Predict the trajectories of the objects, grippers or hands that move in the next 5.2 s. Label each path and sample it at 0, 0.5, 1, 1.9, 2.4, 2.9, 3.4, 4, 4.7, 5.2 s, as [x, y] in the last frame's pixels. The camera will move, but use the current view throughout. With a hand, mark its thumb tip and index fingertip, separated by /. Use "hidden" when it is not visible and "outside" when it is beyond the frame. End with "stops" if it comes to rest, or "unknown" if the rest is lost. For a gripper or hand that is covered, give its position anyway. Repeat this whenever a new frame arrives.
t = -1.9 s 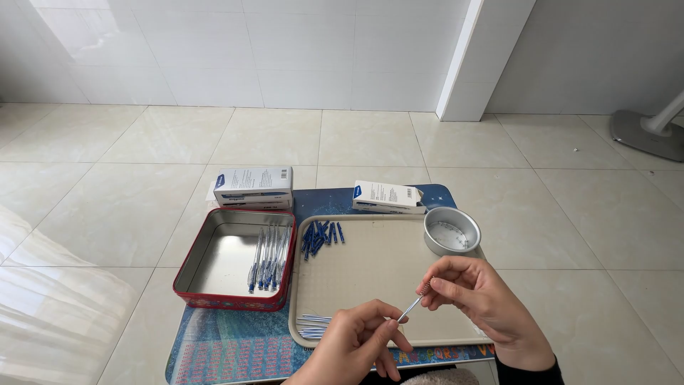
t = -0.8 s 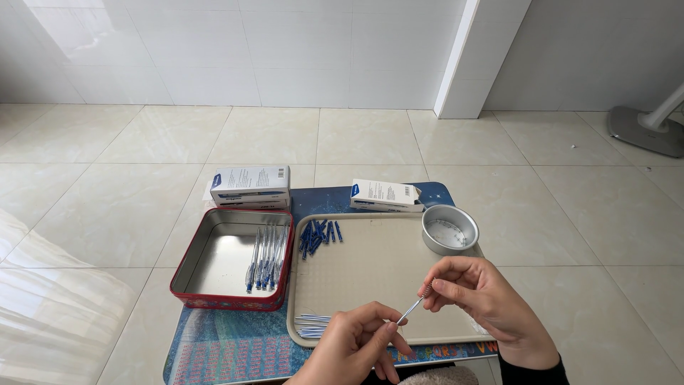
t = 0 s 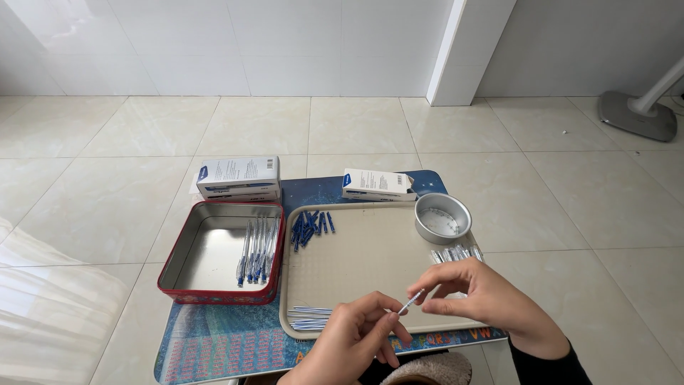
thin pen ink refill: [407, 305] [396, 298] [394, 298] [395, 302] [346, 280] [347, 281] hidden hidden hidden hidden
clear pen barrel: hidden hidden [446, 254] [412, 267] [388, 284] [386, 287] [374, 283] [390, 263] [388, 267] [390, 272]
small metal spring: [420, 292] [406, 287] [405, 288] [406, 293] [358, 279] hidden hidden hidden hidden hidden
left hand: [396, 316]/[405, 317] [383, 311]/[392, 312] [381, 311]/[389, 314] [382, 313]/[388, 315] [326, 285]/[333, 283] [326, 287]/[333, 284] [351, 280]/[377, 259] [316, 232]/[320, 229] [342, 262]/[348, 255] [343, 262]/[349, 257]
right hand: [420, 308]/[407, 297] [440, 272]/[440, 262] [447, 268]/[444, 269] [416, 272]/[414, 266] [390, 283]/[377, 284] [390, 287]/[376, 287] [373, 284]/[365, 283] [382, 270]/[379, 253] [381, 272]/[375, 252] [379, 274]/[371, 256]

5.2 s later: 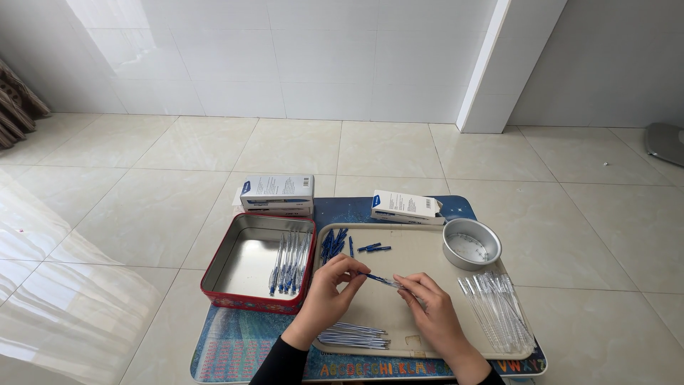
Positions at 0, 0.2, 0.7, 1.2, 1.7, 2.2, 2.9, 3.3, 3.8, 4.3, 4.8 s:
clear pen barrel: [410, 292] [410, 292] [407, 296] [411, 295] [388, 284] [275, 257] [269, 263] stops
blue pen clicker top: [378, 279] [380, 281] [385, 279] [389, 282] [364, 276] [321, 281] [265, 287] stops
thin pen ink refill: hidden hidden hidden hidden hidden hidden hidden hidden [358, 280] [364, 288] [391, 299]
left hand: [365, 277]/[371, 273] [368, 280]/[376, 274] [372, 283]/[374, 275] [380, 290]/[380, 276] [352, 275]/[355, 268] [273, 273]/[269, 283] [357, 332]/[354, 323] [357, 319]/[354, 325] [346, 290]/[343, 297] [352, 295]/[349, 300] [373, 312]/[383, 311]
right hand: [399, 293]/[393, 274] [398, 294]/[390, 275] [397, 299]/[395, 270] [397, 296]/[396, 287] [393, 304]/[404, 267] [402, 294]/[408, 267] [403, 293]/[404, 271] [403, 293]/[402, 277] [488, 243]/[478, 246] [467, 250]/[460, 249] [426, 272]/[423, 272]

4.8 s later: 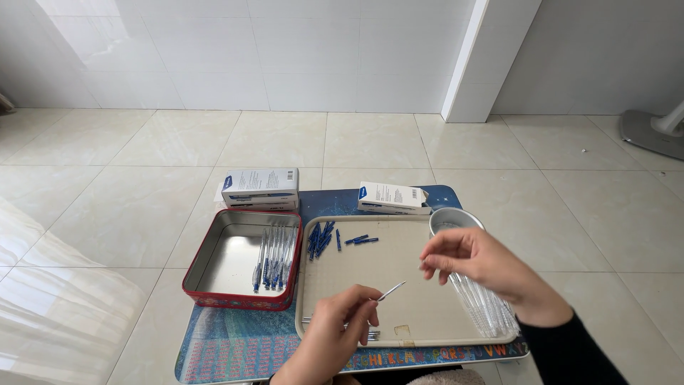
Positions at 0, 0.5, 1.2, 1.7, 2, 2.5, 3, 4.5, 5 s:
thin pen ink refill: [389, 292] [390, 283] [389, 288] [385, 288] [385, 288] [363, 282] [368, 287] hidden hidden
clear pen barrel: hidden hidden hidden [457, 283] [436, 288] [407, 280] stops
blue pen clicker top: [367, 241] [367, 241] [367, 241] [367, 241] [367, 241] [367, 241] [367, 241] [369, 246] [364, 257]
small metal spring: [421, 262] [406, 269] [399, 280] [395, 280] [395, 280] [374, 278] [380, 284] hidden hidden
left hand: [371, 307]/[382, 305] [372, 300]/[385, 298] [373, 302]/[384, 299] [370, 302]/[379, 299] [370, 303]/[378, 301] [347, 294]/[353, 289] [351, 295]/[356, 291] [359, 248]/[358, 246] [350, 254]/[355, 257]
right hand: [424, 264]/[420, 264] [409, 265]/[405, 266] [401, 281]/[397, 280] [454, 287]/[462, 286] [440, 298]/[443, 293] [406, 289]/[407, 282] [403, 291]/[404, 287] [397, 286]/[398, 280] [398, 285]/[398, 280]

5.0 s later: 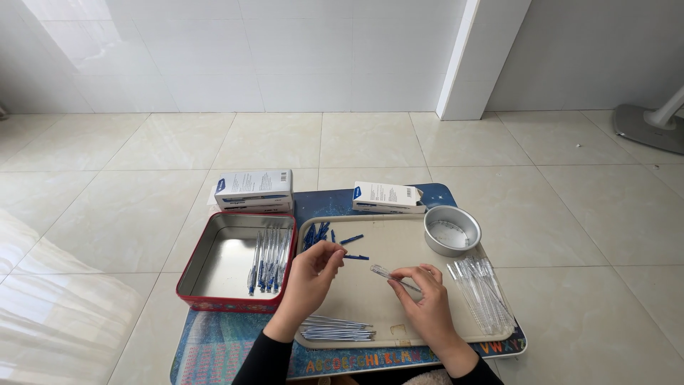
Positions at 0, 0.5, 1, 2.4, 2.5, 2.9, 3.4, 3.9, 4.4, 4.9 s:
clear pen barrel: [398, 280] [395, 280] [398, 288] [395, 287] [396, 290] [270, 236] [258, 255] [250, 264] stops
blue pen clicker top: [356, 257] [358, 266] [372, 280] [374, 283] [372, 285] [253, 255] [249, 272] [244, 289] stops
left hand: [342, 254]/[347, 256] [342, 263]/[347, 262] [362, 277]/[365, 273] [364, 283]/[362, 269] [364, 284]/[366, 277] [253, 261]/[249, 275] [263, 277]/[259, 284] [335, 272]/[335, 265] [338, 322]/[340, 323] [339, 317]/[340, 325]
right hand: [390, 284]/[390, 278] [387, 285]/[387, 279] [380, 290]/[382, 285] [381, 293]/[379, 281] [379, 293]/[379, 280] [393, 286]/[400, 257] [393, 285]/[394, 265] [456, 229]/[453, 228] [455, 232]/[452, 236] [454, 232]/[444, 232]

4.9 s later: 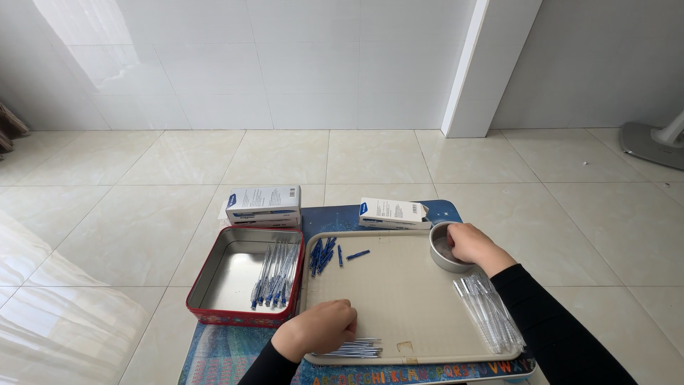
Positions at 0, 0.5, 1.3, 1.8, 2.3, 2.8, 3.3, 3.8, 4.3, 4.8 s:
thin pen ink refill: hidden [368, 327] [365, 332] [365, 339] [359, 299] [425, 244] [415, 245] [408, 249] [404, 255] [410, 272]
small metal spring: hidden hidden hidden hidden [449, 236] [432, 255] [429, 261] [434, 258] [435, 270] [436, 277]
left hand: [347, 331]/[348, 340] [354, 325]/[348, 332] [349, 332]/[346, 340] [351, 337]/[348, 345] [357, 300]/[362, 306] [427, 254]/[415, 265] [423, 251]/[418, 282] [428, 255]/[426, 273] [431, 264]/[430, 263] [432, 278]/[428, 278]
right hand: [461, 247]/[452, 247] [452, 245]/[447, 248] [458, 246]/[458, 247] [456, 252]/[452, 252] [451, 234]/[446, 239] [435, 262]/[424, 262] [429, 265]/[433, 264] [441, 262]/[429, 259] [442, 275]/[429, 271] [444, 276]/[434, 280]

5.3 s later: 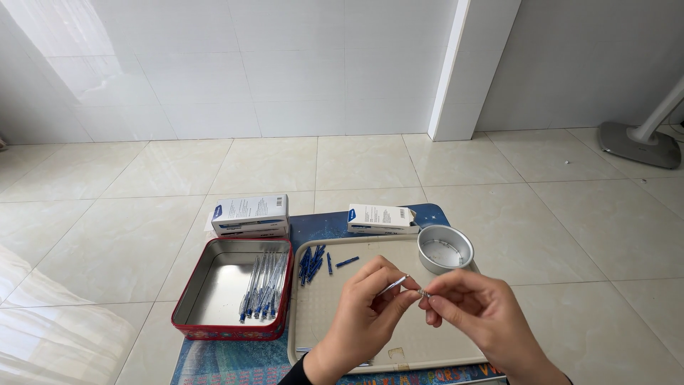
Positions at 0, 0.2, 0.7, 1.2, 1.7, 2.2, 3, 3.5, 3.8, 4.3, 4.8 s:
thin pen ink refill: [392, 286] [394, 290] [399, 301] [406, 309] [386, 301] [377, 300] outside outside outside outside [348, 368]
small metal spring: [423, 293] [426, 309] [427, 319] [427, 306] hidden hidden hidden hidden hidden hidden hidden
left hand: [417, 293]/[419, 294] [421, 301]/[422, 312] [422, 311]/[418, 322] [419, 308]/[419, 308] [396, 295]/[397, 297] [395, 300]/[397, 305] outside outside outside outside [374, 375]/outside
right hand: [431, 302]/[423, 296] [437, 315]/[428, 310] [438, 325]/[432, 323] [427, 323]/[429, 306] [443, 255]/[441, 246] [615, 317]/[600, 309] outside outside outside outside [542, 313]/[533, 290]

